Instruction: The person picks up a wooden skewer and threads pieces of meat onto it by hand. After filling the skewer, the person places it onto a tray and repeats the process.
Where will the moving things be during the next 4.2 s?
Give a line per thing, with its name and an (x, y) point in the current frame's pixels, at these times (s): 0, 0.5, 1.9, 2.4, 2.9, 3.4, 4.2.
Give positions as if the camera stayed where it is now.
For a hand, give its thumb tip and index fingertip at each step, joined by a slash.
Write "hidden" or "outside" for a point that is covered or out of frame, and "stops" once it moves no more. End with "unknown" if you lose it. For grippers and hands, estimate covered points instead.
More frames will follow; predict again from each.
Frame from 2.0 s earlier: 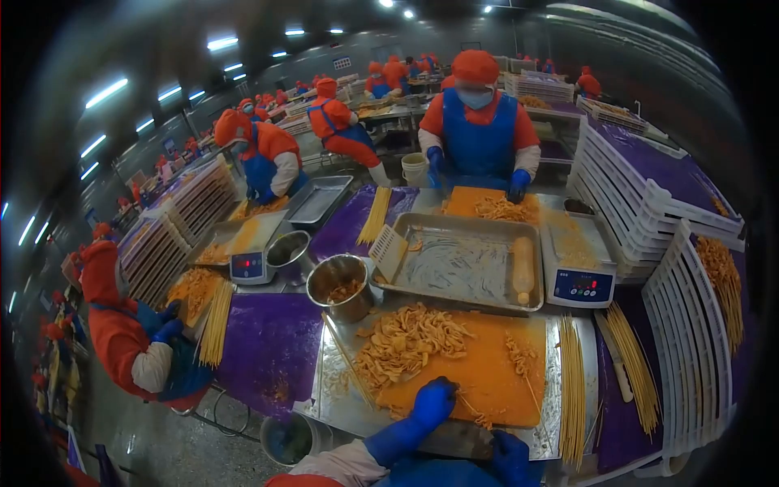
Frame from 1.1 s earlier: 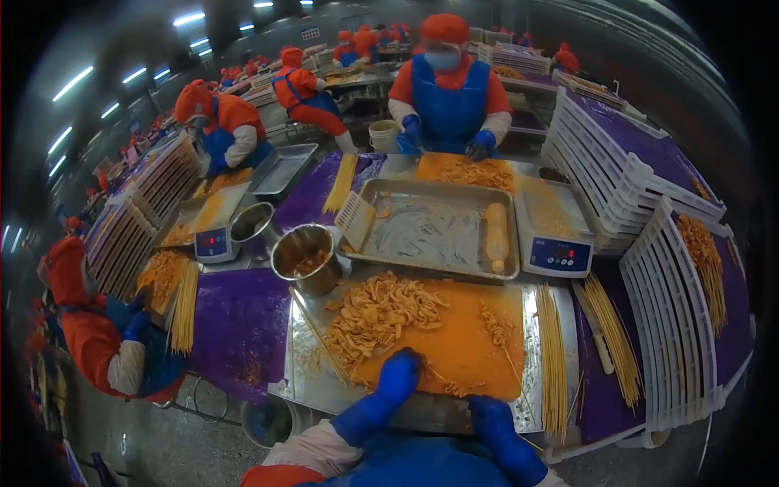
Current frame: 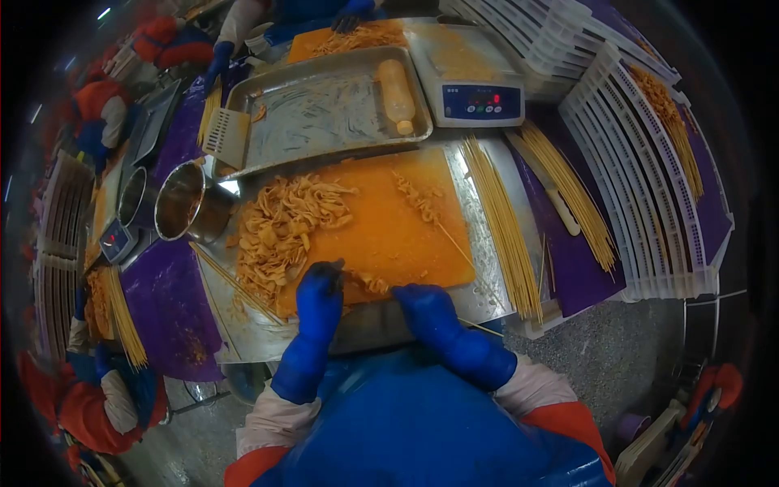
wooden skewer with meat: (387, 290) (416, 286) (430, 277) (444, 272) (477, 73) (480, 78) (415, 292)
left hand: (340, 276)/(344, 267) (317, 248)/(315, 245) (357, 234)/(361, 229) (325, 247)/(316, 237) (361, 262)/(363, 254) (314, 208)/(313, 204) (341, 281)/(338, 272)
right hand: (403, 301)/(393, 291) (432, 300)/(426, 291) (451, 294)/(446, 283) (462, 289)/(458, 278) (490, 80)/(491, 74) (521, 87)/(534, 81) (460, 314)/(453, 302)

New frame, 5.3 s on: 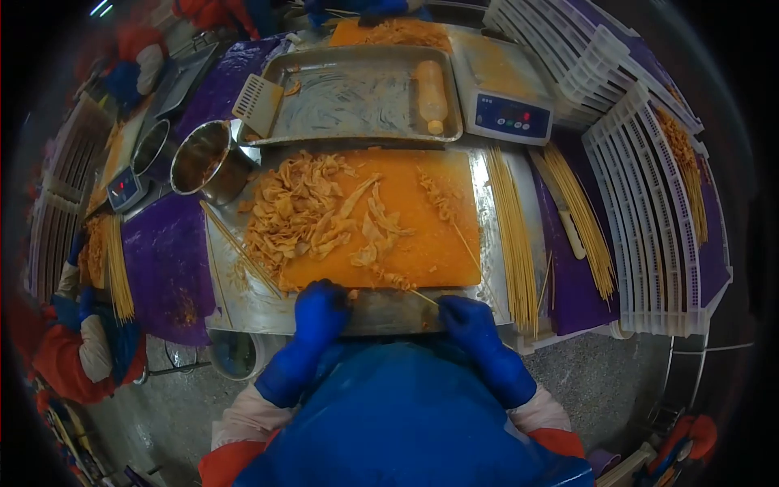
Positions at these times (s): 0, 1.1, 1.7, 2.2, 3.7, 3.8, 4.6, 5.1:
wooden skewer with meat: (410, 290) (401, 296) (401, 310) (395, 320) (457, 302) (459, 301) (522, 92) (517, 90)
marinated meat strip: (380, 231) (380, 231) (380, 231) (380, 231) (380, 231) (380, 231) (380, 231) (391, 220)
left hand: (346, 304)/(342, 295) (329, 271)/(334, 261) (327, 301)/(327, 290) (327, 305)/(331, 298) (393, 261)/(400, 251) (394, 262)/(400, 254) (362, 234)/(362, 234) (400, 237)/(400, 236)
right hand: (443, 310)/(440, 300) (427, 313)/(419, 304) (432, 328)/(426, 318) (422, 341)/(416, 330) (475, 328)/(471, 316) (477, 328)/(473, 316) (526, 110)/(526, 105) (526, 128)/(528, 119)

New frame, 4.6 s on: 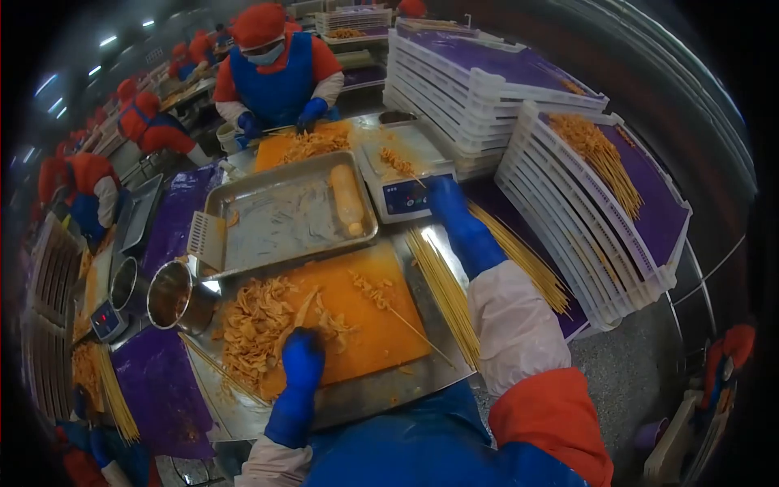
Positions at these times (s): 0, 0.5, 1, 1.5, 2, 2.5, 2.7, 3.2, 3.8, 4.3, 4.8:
wooden skewer with meat: (413, 174) (408, 175) (372, 332) stops
wooden skewer: hidden hidden hidden hidden (420, 351) (410, 373) (411, 372) (406, 369) (399, 384) (399, 372) (402, 376)
marinated meat strip: (333, 326) (338, 321) hidden hidden hidden (341, 355) (341, 354) (345, 354) (335, 358) (338, 350) (344, 356)
left hand: (316, 339)/(316, 339) (347, 334)/(348, 332) (323, 335)/(322, 336) (333, 354)/(335, 350) (352, 361)/(350, 360) (342, 363)/(342, 357) (341, 364)/(344, 356) (342, 362)/(347, 354) (332, 362)/(336, 352) stops
right hand: (424, 187)/(424, 181) (429, 202)/(430, 192) (436, 312)/(436, 303) (459, 291)/(463, 295) (436, 356)/(425, 346) (416, 382)/(405, 371) (420, 381)/(408, 372) (414, 377)/(402, 370) (397, 392)/(388, 379) (397, 379)/(388, 368) (404, 383)/(392, 374)

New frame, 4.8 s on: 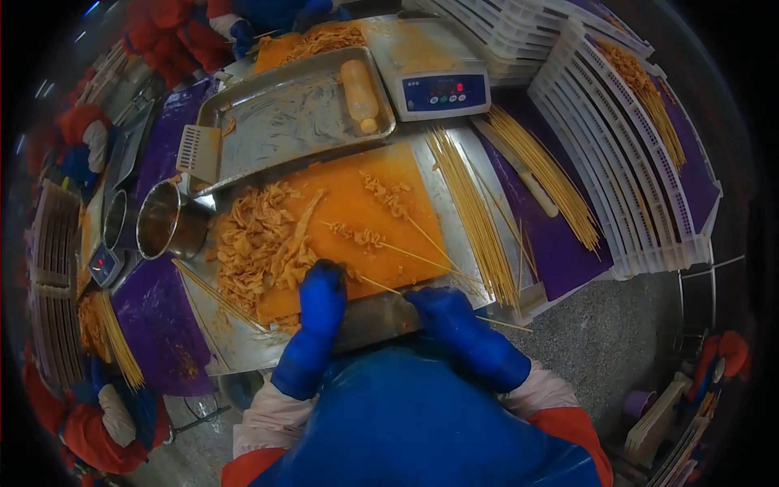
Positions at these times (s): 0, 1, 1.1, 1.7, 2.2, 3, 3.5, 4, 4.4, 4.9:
wooden skewer: (416, 300) (415, 303) (410, 303) (399, 304) (405, 299) (402, 295) (399, 303) (406, 303) stops
marinated meat strip: (351, 273) (353, 278) (351, 278) (337, 268) (341, 274) (333, 270) (334, 273) (343, 277) (341, 268) (341, 280)
left hand: (339, 278)/(342, 267) (340, 281)/(342, 270) (339, 281)/(343, 270) (336, 282)/(338, 275) (326, 279)/(329, 273) (318, 281)/(318, 271) (321, 282)/(323, 280) (325, 274)/(329, 265) (335, 287)/(336, 280) (327, 289)/(329, 279)
right hand: (419, 308)/(406, 296) (421, 311)/(411, 299) (418, 312)/(408, 300) (391, 307)/(382, 295) (409, 309)/(397, 298) (403, 302)/(392, 292) (396, 311)/(384, 301) (406, 312)/(396, 299) (398, 304)/(390, 289) (404, 314)/(393, 300)

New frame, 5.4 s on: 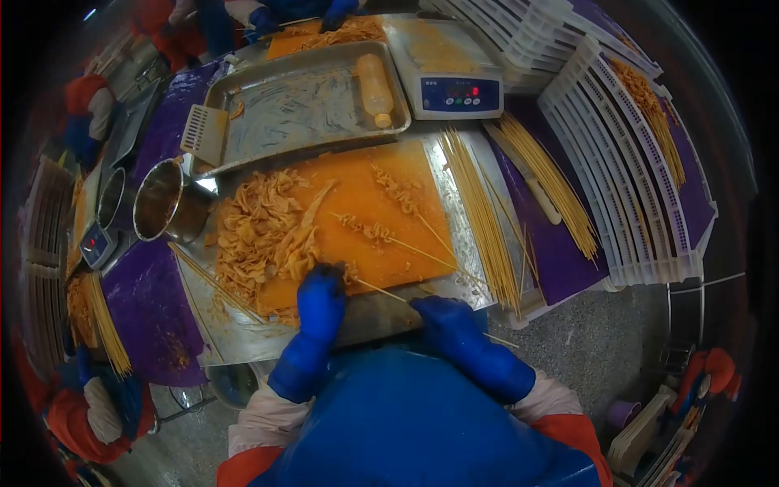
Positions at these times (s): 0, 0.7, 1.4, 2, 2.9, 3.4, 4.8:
wooden skewer: (416, 306) (397, 292) (443, 301) (430, 300) (418, 297) (413, 302) (397, 306)
marinated meat strip: (349, 273) (372, 270) (424, 290) (414, 292) (402, 290) (394, 295) (376, 299)
marinated meat piece: hidden hidden (342, 268) (351, 263) (342, 271) (336, 277) (327, 283)
left hand: (338, 281)/(342, 266) (367, 287)/(369, 282) (331, 274)/(324, 253) (345, 275)/(346, 265) (335, 279)/(347, 263) (328, 279)/(330, 270) (319, 287)/(321, 280)
right hand: (423, 321)/(414, 307) (388, 299)/(385, 292) (449, 309)/(444, 299) (435, 314)/(431, 305) (429, 307)/(422, 296) (424, 312)/(414, 303) (403, 313)/(393, 304)

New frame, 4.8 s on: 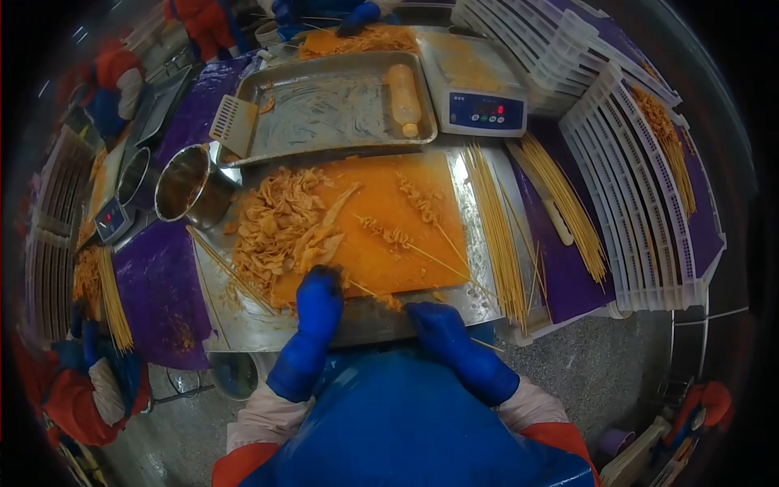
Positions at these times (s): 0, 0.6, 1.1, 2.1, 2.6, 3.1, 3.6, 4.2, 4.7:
wooden skewer: (409, 310) (425, 297) (428, 299) (425, 294) (420, 294) (424, 300) (416, 298) (426, 305) (418, 299)
marinated meat strip: (389, 302) (411, 287) (408, 289) (406, 285) (400, 287) (401, 292) (398, 290) (407, 297) (399, 292)
marinated meat piece: (343, 281) (371, 269) (366, 267) (364, 269) stops
left hand: (335, 285)/(337, 278) (351, 279)/(353, 268) (343, 284)/(346, 275) (343, 261)/(339, 256) (333, 269)/(343, 259) (339, 274)/(347, 265) (329, 263)/(332, 248) (333, 273)/(340, 260) (337, 269)/(346, 260)
right hand: (414, 318)/(405, 308) (432, 305)/(426, 294) (432, 306)/(426, 296) (428, 300)/(423, 291) (425, 300)/(420, 293) (428, 313)/(419, 304) (422, 307)/(419, 299) (441, 314)/(429, 305) (422, 316)/(415, 306)

